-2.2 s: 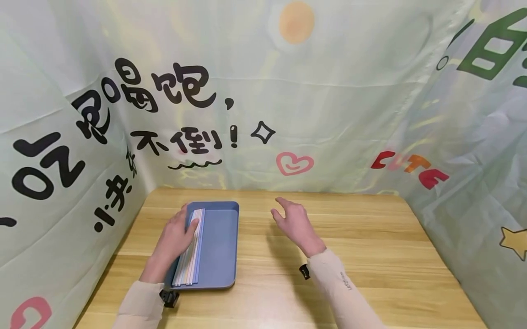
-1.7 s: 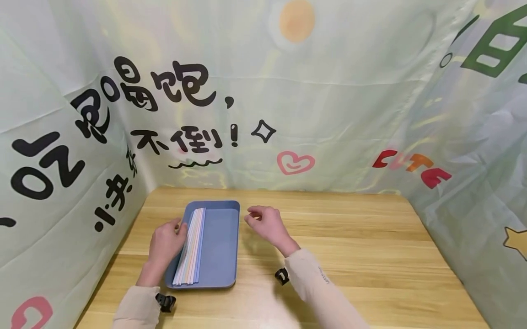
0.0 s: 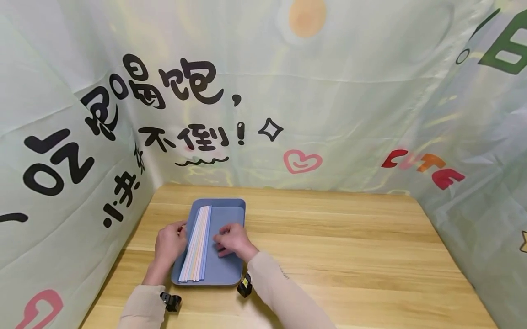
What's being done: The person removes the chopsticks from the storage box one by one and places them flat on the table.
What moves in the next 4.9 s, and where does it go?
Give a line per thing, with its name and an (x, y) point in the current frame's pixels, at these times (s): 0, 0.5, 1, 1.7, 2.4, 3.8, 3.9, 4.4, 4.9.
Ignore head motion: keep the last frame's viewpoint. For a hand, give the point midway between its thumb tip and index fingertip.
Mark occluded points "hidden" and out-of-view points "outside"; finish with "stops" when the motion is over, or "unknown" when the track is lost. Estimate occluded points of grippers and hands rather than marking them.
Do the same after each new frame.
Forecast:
light blue chopstick: (207, 241) (207, 241) (207, 241) (207, 241) (208, 242) (214, 240) (214, 239) (222, 233) (236, 228)
right hand: (219, 238) (211, 244) (209, 245) (210, 248) (212, 247) (215, 244) (216, 243) (224, 234) (239, 230)

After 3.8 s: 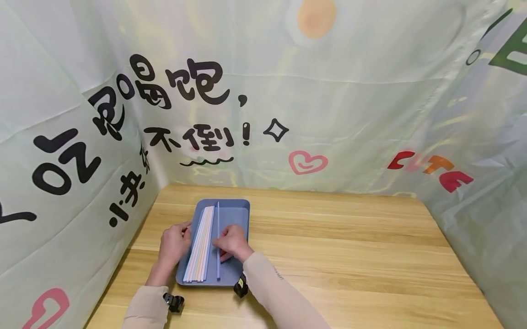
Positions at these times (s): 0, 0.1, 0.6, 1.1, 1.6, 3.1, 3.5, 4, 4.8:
light blue chopstick: (218, 240) (218, 240) (227, 233) (241, 229) (253, 233) (263, 241) stops
right hand: (220, 245) (220, 243) (229, 235) (244, 231) (257, 234) (266, 246) (265, 248) (266, 246) (245, 230)

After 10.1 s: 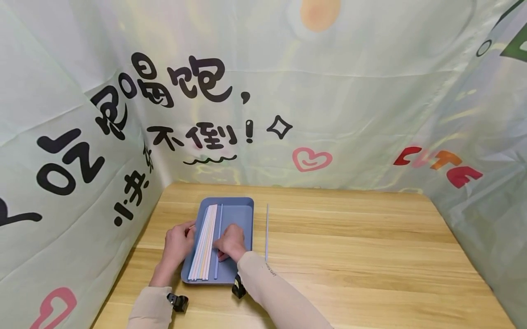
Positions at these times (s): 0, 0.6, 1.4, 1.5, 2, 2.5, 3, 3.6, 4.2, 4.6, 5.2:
light blue chopstick: (219, 240) (220, 239) (248, 228) (252, 228) (268, 234) (276, 238) stops
right hand: (220, 248) (222, 243) (250, 228) (256, 228) (272, 235) (279, 239) (280, 241) (280, 243) (268, 231) (240, 229) (221, 238)

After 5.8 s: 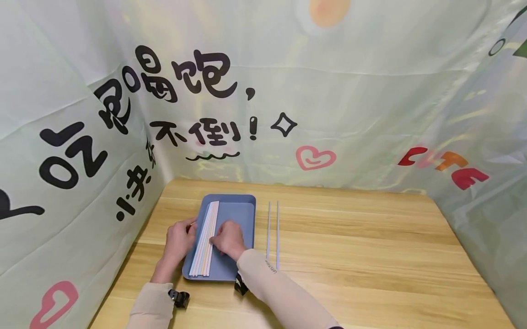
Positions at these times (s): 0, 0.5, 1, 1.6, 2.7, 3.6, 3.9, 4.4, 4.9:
pale pink chopstick: (213, 238) (215, 238) (217, 238) (217, 237) (243, 228) (271, 227) (280, 230) (288, 233) (290, 237)
right hand: (216, 242) (220, 244) (219, 246) (216, 247) (245, 231) (274, 232) (282, 234) (291, 237) (293, 241)

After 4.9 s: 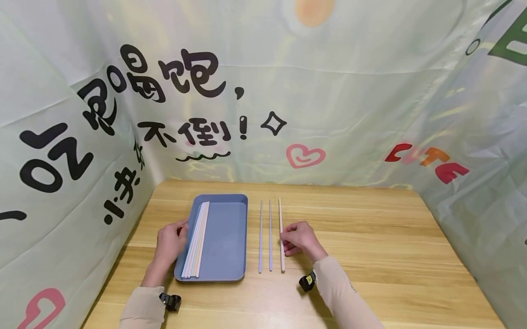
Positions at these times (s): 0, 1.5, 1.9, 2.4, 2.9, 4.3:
right hand: (285, 239) (279, 230) (261, 221) (244, 221) (228, 229) (205, 244)

